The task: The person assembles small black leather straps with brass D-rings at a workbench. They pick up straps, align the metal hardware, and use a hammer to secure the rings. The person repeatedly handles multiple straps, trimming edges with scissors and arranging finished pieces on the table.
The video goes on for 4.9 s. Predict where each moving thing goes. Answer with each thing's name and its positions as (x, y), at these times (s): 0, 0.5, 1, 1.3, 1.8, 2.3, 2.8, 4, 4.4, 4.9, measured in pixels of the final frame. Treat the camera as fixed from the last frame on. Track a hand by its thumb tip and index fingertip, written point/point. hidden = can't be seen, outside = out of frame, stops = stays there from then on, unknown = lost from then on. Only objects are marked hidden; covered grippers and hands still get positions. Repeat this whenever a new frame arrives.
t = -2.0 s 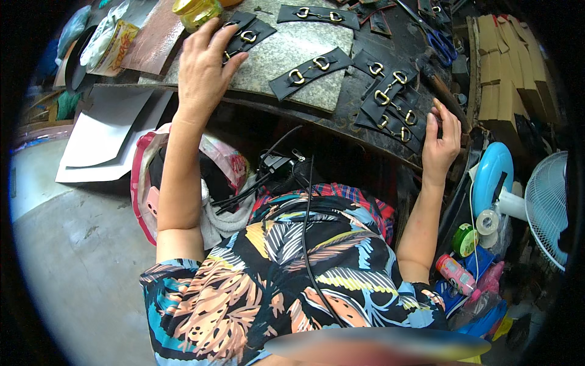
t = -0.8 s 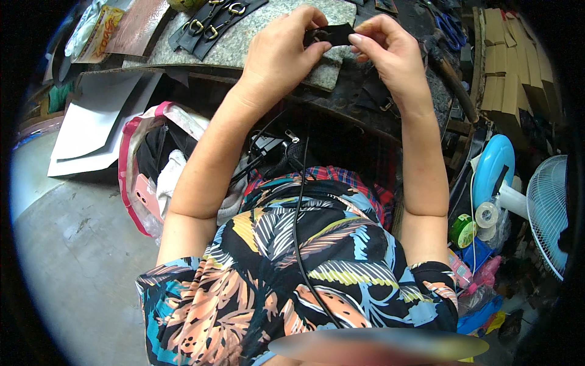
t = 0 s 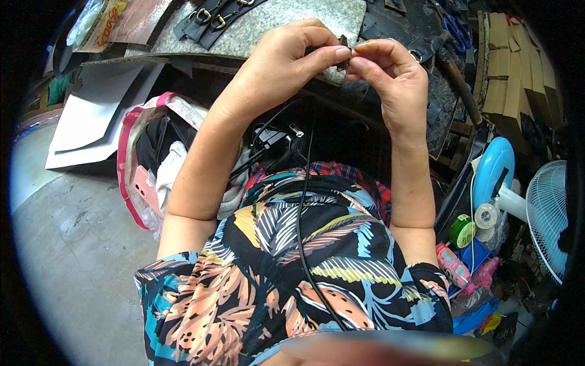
black leather strap with brass rings: (335, 55) (330, 55) (324, 61) (324, 59) (310, 53) (315, 55) (313, 55) (307, 39) (314, 40) (298, 37)
left hand: (341, 55)/(327, 54) (333, 65)/(324, 58) (331, 63)/(324, 61) (332, 61)/(325, 56) (324, 66)/(331, 33) (333, 68)/(333, 29) (332, 64)/(331, 31) (317, 50)/(326, 18) (314, 43)/(315, 28) (301, 43)/(302, 17)
right hand: (354, 58)/(354, 46) (343, 65)/(347, 53) (340, 62)/(338, 57) (356, 50)/(346, 46) (361, 39)/(344, 41) (351, 38)/(337, 40) (354, 36)/(337, 38) (334, 37)/(342, 38) (336, 42)/(337, 35) (337, 41)/(333, 32)

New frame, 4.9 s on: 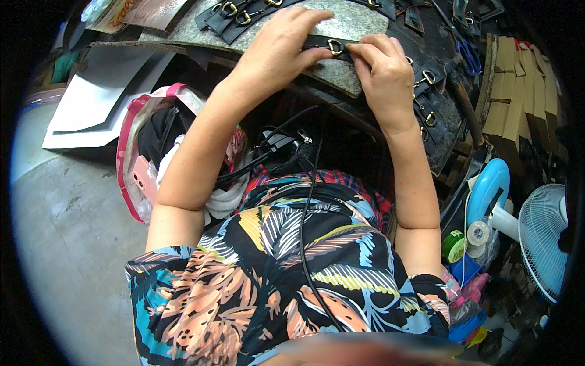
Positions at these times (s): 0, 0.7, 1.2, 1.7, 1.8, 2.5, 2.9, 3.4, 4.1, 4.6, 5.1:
black leather strap with brass rings: (320, 45) (293, 42) (305, 43) (309, 45) (308, 44) (298, 41) (292, 41) (295, 41) (307, 42) (297, 44) (316, 45)
left hand: (321, 51)/(326, 25) (281, 49)/(274, 26) (288, 45)/(288, 30) (287, 45)/(287, 35) (288, 45)/(287, 35) (283, 42)/(282, 33) (276, 38)/(270, 35) (273, 40)/(270, 33) (268, 37)/(264, 29) (280, 45)/(277, 24) (265, 62)/(277, 47)
right hand: (355, 53)/(353, 44) (298, 50)/(301, 40) (298, 48)/(302, 42) (291, 48)/(303, 41) (291, 48)/(302, 42) (296, 45)/(303, 40) (294, 46)/(300, 40) (295, 45)/(287, 28) (294, 44)/(292, 31) (293, 44)/(295, 38) (331, 39)/(331, 24)

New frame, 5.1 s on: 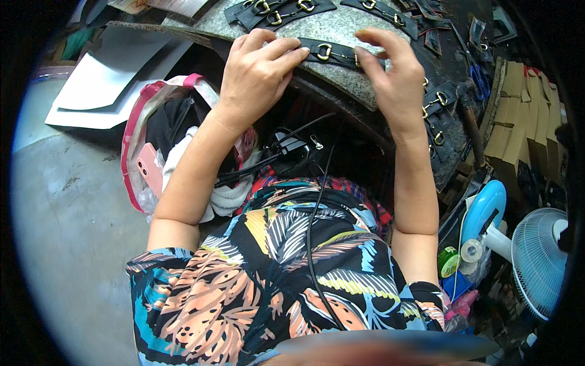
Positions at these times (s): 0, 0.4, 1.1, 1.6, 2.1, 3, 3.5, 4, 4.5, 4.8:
black leather strap with brass rings: (340, 55) (340, 56) (340, 54) (341, 56) (338, 51) (336, 27) (339, 31) (353, 34) stops
black leather strap with brass rings: (433, 103) (433, 103) (433, 103) (433, 103) (433, 103) (433, 103) (433, 103) (442, 93) (356, 73) (355, 61)
left hand: (287, 65)/(301, 51) (291, 67)/(309, 48) (311, 57)/(304, 42) (300, 52)/(308, 37) (314, 53)/(319, 38) (312, 30)/(323, 17) (315, 35)/(325, 21) (347, 56)/(349, 18) (337, 88)/(344, 53) (320, 64)/(323, 39)
right hand: (356, 51)/(357, 36) (373, 72)/(372, 66) (369, 66)/(375, 61) (373, 66)/(377, 54) (456, 128)/(457, 119) (450, 145)/(452, 140) (446, 110)/(452, 100) (461, 85)/(464, 79) (391, 62)/(391, 47) (391, 67)/(398, 51)

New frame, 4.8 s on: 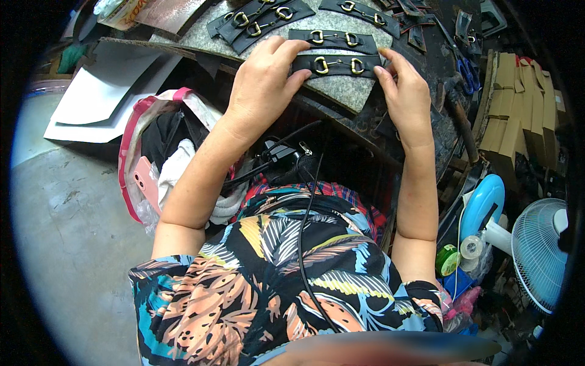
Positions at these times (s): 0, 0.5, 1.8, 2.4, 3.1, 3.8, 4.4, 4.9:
black leather strap with brass rings: (338, 66) (339, 66) (321, 67) (339, 64) (343, 59) (345, 64) (342, 60) (339, 63)
hammer with wooden handle: (460, 117) (460, 117) (460, 117) (460, 117) (463, 112) (432, 102) (408, 75) (417, 58)
left hand: (303, 71)/(304, 46) (295, 75)/(302, 64) (299, 78)/(303, 66) (298, 78)/(305, 67) (340, 77)/(356, 67) (349, 76)/(350, 67) (350, 70)/(354, 60) (331, 63)/(341, 50)
right hand: (375, 68)/(382, 51) (385, 75)/(385, 67) (320, 68)/(322, 62) (350, 61)/(351, 49) (459, 109)/(467, 102) (421, 115)/(436, 93) (410, 92)/(420, 70) (406, 73)/(416, 54)

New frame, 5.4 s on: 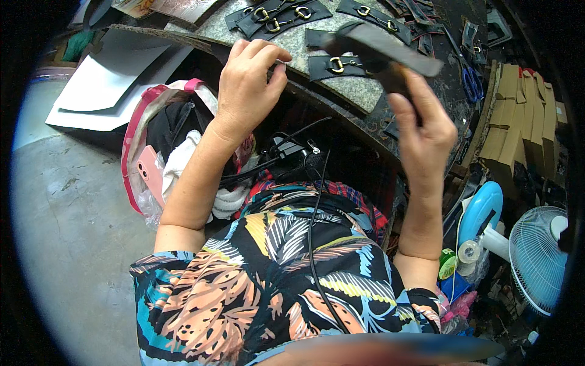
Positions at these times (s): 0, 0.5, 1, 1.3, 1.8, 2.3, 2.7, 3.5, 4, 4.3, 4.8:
black leather strap with brass rings: (318, 39) (318, 39) (318, 39) (318, 39) (318, 39) (356, 36) outside (309, 18) stops
black leather strap with brass rings: (351, 67) (351, 67) (351, 67) (351, 67) (351, 67) (349, 53) (309, 19) (323, 30) stops
black leather strap with brass rings: (429, 128) (429, 128) (429, 128) (429, 128) (429, 128) (429, 128) (429, 128) (394, 92) (347, 70) stops
hammer with wooden handle: (393, 77) (352, 76) (360, 40) (349, 36) (453, 73) (465, 123) (467, 127) stops
left hand: (281, 67)/(286, 59) (276, 61)/(280, 53) (277, 60)/(280, 52) (281, 57)/(284, 48) (344, 77)/(342, 52) (351, 63)/(358, 38) (317, 24)/(317, 3) (355, 62)/(366, 38) (302, 66)/(309, 59) (297, 84)/(310, 69) (318, 64)/(319, 54)
right hand: (386, 92)/(396, 62) (358, 88)/(362, 58) (356, 60)/(363, 31) (352, 56)/(356, 31) (445, 87)/(455, 71) (460, 132)/(471, 120) (462, 135)/(470, 128) (417, 105)/(419, 103) (379, 82)/(393, 68) (380, 84)/(382, 74) (380, 81)/(383, 71)

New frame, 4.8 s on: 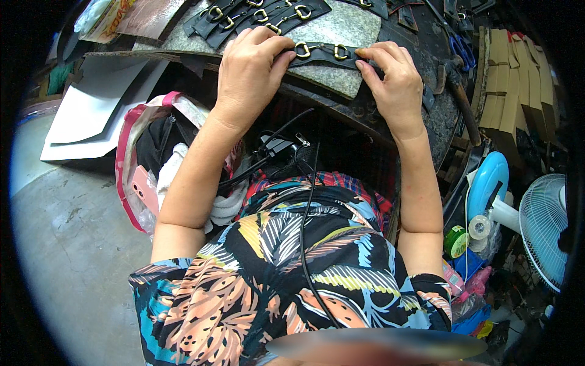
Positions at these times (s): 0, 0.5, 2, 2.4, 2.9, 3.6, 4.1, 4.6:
black leather strap with brass rings: (407, 124) (407, 124) (407, 124) (407, 124) (407, 124) (409, 127) (337, 100) (360, 91)
left hand: (291, 54)/(290, 44) (302, 60)/(294, 42) (278, 67)/(279, 59) (273, 76)/(280, 62) (274, 85)/(290, 62) (275, 83)/(287, 62) (307, 106)/(312, 79) (314, 59)/(321, 38)
right hand: (361, 61)/(362, 50) (345, 58)/(349, 43) (452, 139)/(453, 132) (436, 132)/(442, 121) (411, 83)/(420, 68) (420, 146)/(431, 132) (364, 111)/(365, 85) (394, 91)/(384, 72)

